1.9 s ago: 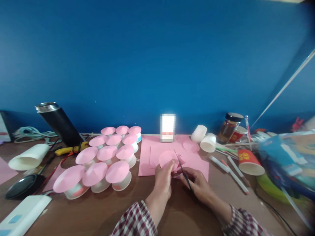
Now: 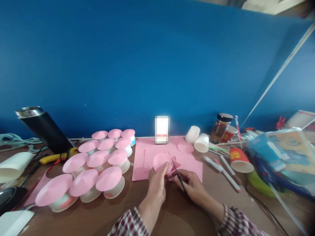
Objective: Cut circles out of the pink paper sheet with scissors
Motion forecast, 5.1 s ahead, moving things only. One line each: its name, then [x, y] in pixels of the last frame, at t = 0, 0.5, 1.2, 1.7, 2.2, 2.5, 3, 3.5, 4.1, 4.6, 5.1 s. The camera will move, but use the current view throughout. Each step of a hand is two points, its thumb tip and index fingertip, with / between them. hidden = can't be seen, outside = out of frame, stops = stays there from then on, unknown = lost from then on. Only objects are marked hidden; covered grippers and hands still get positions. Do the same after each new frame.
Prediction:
right hand: [174, 178]/[169, 176] [173, 178]/[169, 175] [174, 178]/[169, 176] [173, 178]/[170, 175] [174, 179]/[169, 175] [174, 178]/[169, 175] [173, 178]/[169, 176] [173, 179]/[171, 179] [176, 174]/[174, 167] [178, 176]/[172, 172] [178, 176]/[173, 173]

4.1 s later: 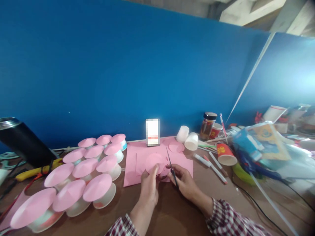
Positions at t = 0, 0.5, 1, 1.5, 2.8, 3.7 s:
black-handled scissors: [172, 169] [171, 170] [171, 170] [171, 170] [172, 170] [179, 157]
pink paper circle: [155, 163] [156, 163] [157, 163] hidden [157, 164] [168, 163]
right hand: [167, 174]/[166, 168] [168, 175]/[164, 172] [169, 176]/[164, 173] [168, 176]/[164, 174] [168, 173]/[165, 171] [175, 158]/[174, 152]

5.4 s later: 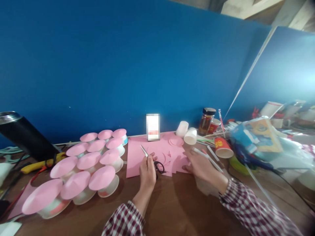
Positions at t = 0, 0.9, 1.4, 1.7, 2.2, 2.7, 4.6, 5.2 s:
black-handled scissors: [153, 161] [147, 159] [150, 163] [151, 162] [155, 163] [159, 163] [158, 162] [155, 163]
pink paper circle: [188, 152] [192, 138] [176, 141] stops
pink paper offcut: [177, 163] [177, 163] [177, 163] [177, 163] [173, 169] [190, 180] hidden hidden
left hand: [151, 154]/[154, 152] [144, 155]/[150, 156] [153, 156]/[152, 153] [153, 156]/[150, 152] [158, 158]/[157, 154] [160, 161]/[160, 159] [159, 160]/[161, 160] [158, 158]/[161, 157]
right hand: [186, 165]/[185, 156] [194, 144]/[190, 130] [155, 146]/[157, 137] [159, 146]/[160, 145] [165, 153]/[163, 149] [188, 170]/[188, 171] unknown

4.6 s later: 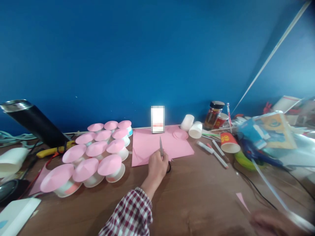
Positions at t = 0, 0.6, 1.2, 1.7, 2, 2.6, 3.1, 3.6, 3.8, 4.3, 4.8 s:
black-handled scissors: [162, 154] [160, 154] [147, 153] [149, 153] [148, 154] [151, 152] [156, 153] [157, 158] [157, 158] [160, 162] [167, 163]
pink paper square: [151, 149] [151, 149] [160, 147] [166, 148] [168, 147] [185, 132] [173, 142] [167, 139] [162, 138] [164, 137] [149, 134]
left hand: [164, 152]/[165, 152] [163, 150]/[166, 149] [145, 148]/[150, 144] [147, 147]/[152, 144] [147, 147]/[152, 145] [150, 146]/[156, 144] [159, 145]/[162, 152] [161, 147]/[160, 151] [157, 145]/[156, 153] [160, 145]/[159, 153] [148, 141]/[143, 141]

